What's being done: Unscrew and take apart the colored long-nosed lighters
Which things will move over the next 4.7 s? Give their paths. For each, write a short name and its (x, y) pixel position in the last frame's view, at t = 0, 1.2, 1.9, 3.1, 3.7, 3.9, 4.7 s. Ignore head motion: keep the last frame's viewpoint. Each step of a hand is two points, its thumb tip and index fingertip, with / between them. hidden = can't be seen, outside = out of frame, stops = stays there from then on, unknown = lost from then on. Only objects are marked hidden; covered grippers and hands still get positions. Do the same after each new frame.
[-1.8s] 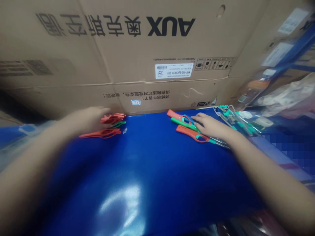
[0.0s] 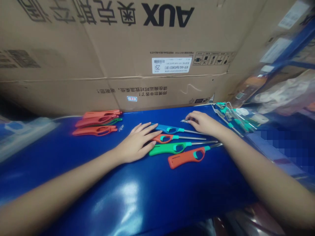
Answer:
orange long-nosed lighter: (188, 157) (185, 160) (163, 158) (135, 161) (157, 197) stops
green long-nosed lighter: (168, 149) (168, 149) (168, 149) (168, 149) (153, 156) (151, 155) (148, 161)
small silver metal pieces: (185, 121) (208, 114) stops
left hand: (155, 143)/(162, 133) (159, 150)/(163, 133) (157, 166)/(161, 161) (130, 171)/(131, 169) (148, 164)/(150, 156) (146, 164)/(143, 163) (145, 172)/(138, 178)
right hand: (189, 121)/(185, 121) (198, 164)/(192, 153) (168, 163)/(168, 154) (171, 158)/(176, 155) (164, 160)/(171, 156) (166, 157)/(173, 154) (168, 165)/(174, 161)

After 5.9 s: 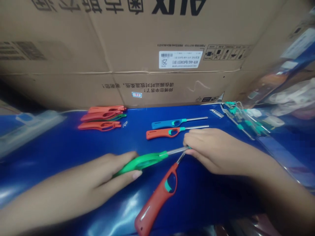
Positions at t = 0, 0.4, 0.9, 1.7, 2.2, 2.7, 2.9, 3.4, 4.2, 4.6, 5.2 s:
orange long-nosed lighter: (158, 198) (158, 198) (160, 162) (157, 159) stops
green long-nosed lighter: (144, 162) (162, 172) (163, 148) (155, 147) stops
orange long-nosed lighter: (163, 133) (163, 133) (166, 135) (161, 147) (145, 145) (153, 136) (150, 136) stops
blue long-nosed lighter: (168, 123) (168, 123) (168, 123) (168, 123) (168, 123) (169, 122) (170, 124) (154, 137) (152, 159) (148, 165) (139, 152)
left hand: (133, 179)/(143, 157) (161, 221)/(159, 165) (154, 167)/(163, 145) (155, 159)/(156, 141) (137, 154)/(133, 155) (143, 137)/(149, 130) (142, 136)/(147, 128) (146, 152)/(148, 142) (152, 171)/(154, 167) (146, 178)/(151, 170) (135, 161)/(140, 156)
right hand: (188, 153)/(196, 157) (184, 134)/(182, 131) (185, 135)/(186, 136) (180, 145)/(181, 145) (191, 139)/(191, 140) (187, 123)/(185, 123) (188, 123)/(188, 125) (182, 135)/(182, 137) (171, 164)/(173, 158) (170, 170)/(170, 162) (180, 149)/(178, 146)

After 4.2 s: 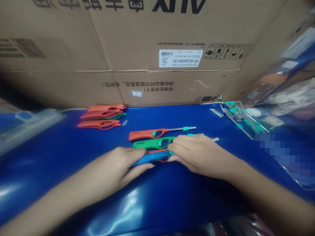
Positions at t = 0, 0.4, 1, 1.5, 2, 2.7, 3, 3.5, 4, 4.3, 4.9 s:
orange long-nosed lighter: (157, 156) (157, 156) (157, 156) (157, 156) (166, 150) (179, 148) (183, 152) (183, 151) (181, 141) (170, 134) (174, 139)
blue long-nosed lighter: (152, 157) (147, 163) (138, 151) (152, 122) (163, 114) stops
left hand: (151, 169)/(153, 165) (145, 176)/(150, 168) (135, 159)/(140, 154) (147, 126)/(150, 119) (164, 157)/(163, 127) (172, 152)/(176, 148) (176, 157)/(179, 152) (178, 158)/(181, 149) (177, 146)/(176, 140) (167, 132)/(168, 132) (178, 146)/(175, 141)
right hand: (170, 162)/(172, 156) (169, 168)/(169, 160) (179, 148)/(177, 145) (164, 170)/(160, 154) (172, 157)/(173, 148) (183, 154)/(183, 146) (185, 159)/(187, 151) (186, 158)/(188, 151) (182, 149)/(184, 136) (179, 137)/(182, 136) (183, 138)/(186, 144)

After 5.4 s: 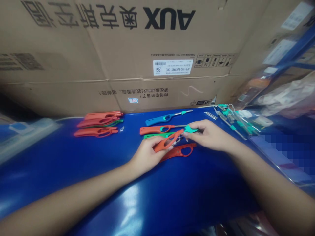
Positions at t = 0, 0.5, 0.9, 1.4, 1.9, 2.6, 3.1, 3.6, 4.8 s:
orange long-nosed lighter: (170, 145) (165, 143) (162, 140) (171, 144) (174, 154) (175, 151) (173, 156) (169, 158) (93, 142)
green long-nosed lighter: (157, 136) (157, 136) (157, 136) (157, 136) (157, 136) (157, 136) (157, 136) (172, 139) (172, 145)
lighter inner mechanism with metal tube: (190, 130) (207, 113) (175, 143) (190, 127) (184, 132) (213, 116) (219, 121) stops
left hand: (172, 147)/(171, 147) (169, 143)/(168, 142) (174, 144)/(171, 143) (170, 147)/(173, 141) (166, 157)/(173, 153) (171, 157)/(178, 144) (168, 160)/(176, 150) (160, 165)/(167, 157) (99, 136)/(94, 130)
right hand: (181, 136)/(185, 140) (193, 118)/(200, 125) (165, 154)/(171, 145) (185, 126)/(188, 129) (180, 132)/(181, 131) (206, 117)/(211, 117) (187, 123)/(187, 123) (183, 138)/(184, 138) (185, 144)/(185, 144)

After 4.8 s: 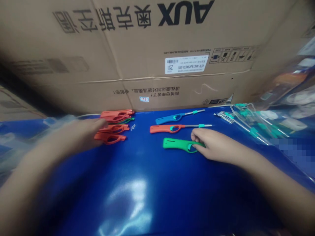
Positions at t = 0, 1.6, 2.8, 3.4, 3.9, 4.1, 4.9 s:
green long-nosed lighter: (182, 145) hidden (158, 151) (169, 160) (169, 158) (167, 155) (166, 151)
lighter inner mechanism with metal tube: hidden (182, 144) (177, 157) (176, 148) (178, 147) (191, 128) (221, 116)
right hand: (196, 145)/(196, 144) (184, 145)/(185, 145) (167, 171)/(169, 156) (176, 152)/(176, 149) (181, 151)/(183, 149) (190, 133)/(194, 133) (215, 122)/(216, 119)

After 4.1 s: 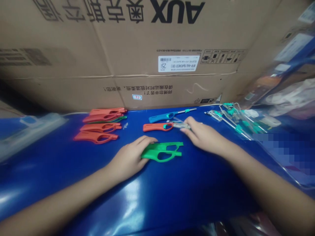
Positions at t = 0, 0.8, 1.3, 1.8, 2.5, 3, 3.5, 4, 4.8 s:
green long-nosed lighter: (160, 152) (159, 148) (159, 147) (158, 147) (151, 148) (125, 136) (103, 125) (100, 125) (100, 125)
orange long-nosed lighter: (159, 127) (159, 127) (159, 127) (159, 127) (159, 127) (159, 128) (161, 136) (161, 150) (164, 157)
lighter inner mechanism with metal tube: (183, 125) (210, 114) (220, 121) stops
left hand: (149, 154)/(157, 144) (151, 153)/(158, 145) (150, 150)/(157, 141) (153, 152)/(156, 141) (143, 153)/(151, 145) unknown
right hand: (182, 130)/(186, 131) (205, 120)/(206, 117) (179, 135)/(175, 124) (167, 156)/(165, 144) (167, 155)/(162, 142) (170, 144)/(168, 129) (165, 144)/(168, 138) (168, 156)/(167, 146) (173, 162)/(173, 156)

